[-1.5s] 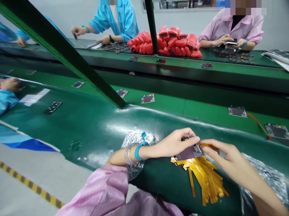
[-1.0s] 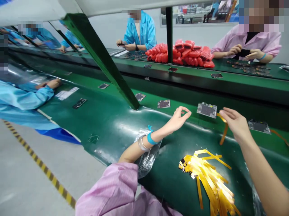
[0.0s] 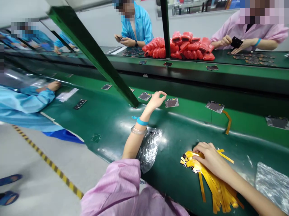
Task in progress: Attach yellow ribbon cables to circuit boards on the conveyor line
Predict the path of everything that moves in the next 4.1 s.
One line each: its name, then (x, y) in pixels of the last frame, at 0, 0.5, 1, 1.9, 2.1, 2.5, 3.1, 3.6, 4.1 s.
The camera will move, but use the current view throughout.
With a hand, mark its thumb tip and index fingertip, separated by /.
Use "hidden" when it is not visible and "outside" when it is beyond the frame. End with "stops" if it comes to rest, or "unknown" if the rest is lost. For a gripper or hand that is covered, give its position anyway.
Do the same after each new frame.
dark circuit board: (145, 96) (149, 96) (156, 96) (210, 147) (209, 147) (203, 150) (200, 152) (199, 151) (198, 153)
yellow ribbon cable: hidden (201, 152) (219, 147) (239, 156) (239, 156) (237, 154) (223, 156) (220, 156) (229, 162)
left hand: (164, 97)/(166, 96) (152, 96)/(148, 93) (157, 91)/(155, 90) (206, 153)/(214, 140) (206, 153)/(216, 148) (217, 146)/(210, 147) (216, 157)/(202, 153) (215, 155)/(208, 153) (214, 160)/(205, 154)
right hand: (193, 155)/(194, 157) (197, 152)/(199, 157) (214, 142)/(213, 143) (226, 151)/(220, 150) (226, 151)/(221, 149) (225, 157)/(226, 141) (222, 158)/(221, 166) (219, 157)/(215, 164) (213, 158)/(211, 165)

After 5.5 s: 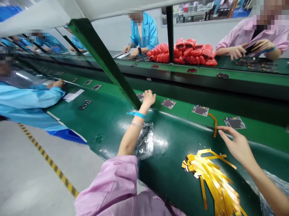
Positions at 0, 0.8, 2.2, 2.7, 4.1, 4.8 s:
dark circuit board: (141, 97) (156, 98) (162, 48) hidden (225, 153) (217, 158)
yellow ribbon cable: hidden hidden (220, 170) (210, 164) (261, 160) (242, 156)
left hand: (156, 95)/(153, 92) (156, 89)/(153, 88) (161, 68)/(157, 71) (187, 92)/(180, 91) (228, 156)/(225, 141) (233, 154)/(219, 148)
right hand: (220, 131)/(218, 128) (195, 158)/(195, 160) (206, 159)/(205, 163) (202, 159)/(204, 167) (240, 154)/(236, 153) (232, 156)/(231, 166)

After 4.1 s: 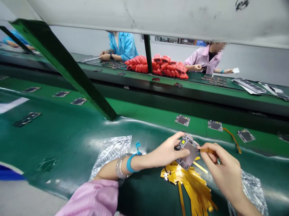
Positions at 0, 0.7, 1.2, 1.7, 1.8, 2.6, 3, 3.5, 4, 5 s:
dark circuit board: (187, 151) (183, 158) (182, 158) (183, 158) (183, 157) (181, 155) (179, 151) (178, 147) (183, 120) (183, 120)
yellow ribbon cable: (210, 152) (200, 152) (203, 154) (202, 158) (202, 158) (201, 157) (196, 150) (193, 145) (195, 131) (195, 131)
left hand: (194, 154)/(192, 142) (195, 151)/(188, 149) (195, 158)/(189, 150) (193, 163)/(191, 153) (193, 164)/(191, 153) (193, 159)/(190, 152) (192, 153)/(186, 149) (187, 139)/(186, 132) (178, 129)/(180, 127) (177, 127)/(179, 128)
right hand: (203, 151)/(200, 151) (197, 154)/(198, 163) (201, 158)/(201, 163) (200, 161)/(202, 170) (200, 161)/(202, 170) (196, 161)/(195, 166) (201, 155)/(195, 154) (186, 148)/(187, 148) (187, 123)/(189, 119) (176, 173)/(181, 179)

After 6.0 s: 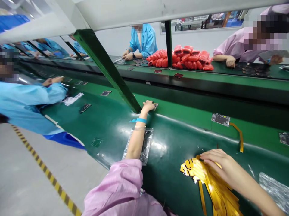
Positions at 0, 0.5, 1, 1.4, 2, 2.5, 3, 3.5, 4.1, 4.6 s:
dark circuit board: (154, 106) (159, 108) (209, 146) (209, 156) (205, 157) (205, 160) (205, 158) (202, 155) (206, 114) (206, 114)
yellow ribbon cable: (215, 154) (223, 156) (239, 157) (239, 162) (230, 159) (230, 164) (231, 164) (224, 158) (222, 128) (222, 128)
left hand: (156, 105)/(154, 103) (163, 106)/(162, 104) (213, 148)/(199, 142) (218, 159)/(206, 156) (220, 164)/(212, 155) (222, 172)/(214, 163) (220, 168)/(210, 162) (215, 148)/(211, 151) (190, 113)/(190, 110) (192, 116)/(193, 114)
right hand: (205, 161)/(199, 162) (214, 152)/(210, 150) (222, 156)/(221, 153) (222, 159)/(219, 158) (225, 162)/(223, 169) (217, 167)/(217, 175) (215, 164)/(214, 172) (211, 160)/(208, 159) (223, 120)/(225, 118) (200, 162)/(200, 164)

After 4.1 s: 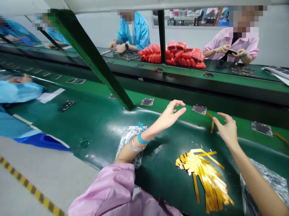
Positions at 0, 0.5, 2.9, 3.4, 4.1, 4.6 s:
dark circuit board: (112, 96) (112, 96) (153, 78) (185, 98) (193, 114) (198, 125)
left hand: (184, 109)/(184, 107) (186, 113)/(187, 110) (149, 81)/(147, 82) (184, 92)/(175, 99) (194, 105)/(189, 104) (207, 122)/(201, 117)
right hand: (214, 116)/(216, 114) (193, 156)/(193, 158) (199, 168)/(196, 168) (194, 155)/(192, 160) (190, 158)/(189, 158) (191, 153)/(192, 157)

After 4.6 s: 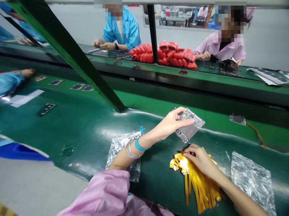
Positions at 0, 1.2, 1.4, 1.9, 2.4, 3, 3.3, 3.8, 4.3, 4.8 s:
dark circuit board: (189, 125) (197, 142) (195, 144) (196, 146) (196, 145) (195, 144) (195, 143) (193, 141) (190, 138) (193, 103)
yellow ribbon cable: (190, 154) (234, 149) (224, 145) (221, 145) (221, 143) (220, 144) (222, 145) (215, 138) (215, 132) (212, 112)
left hand: (198, 121)/(192, 116) (209, 139)/(199, 135) (209, 145)/(200, 140) (207, 152)/(203, 145) (205, 150)/(202, 144) (206, 151)/(202, 145) (205, 150)/(199, 146) (202, 141)/(199, 143) (196, 134)/(196, 134) (185, 119)/(187, 113)
right hand: (185, 152)/(185, 157) (214, 149)/(214, 141) (215, 148)/(218, 156) (209, 150)/(214, 160) (210, 149)/(212, 158) (206, 151)/(206, 158) (205, 151)/(203, 157) (213, 141)/(205, 152) (196, 142)/(197, 144) (203, 106)/(201, 105)

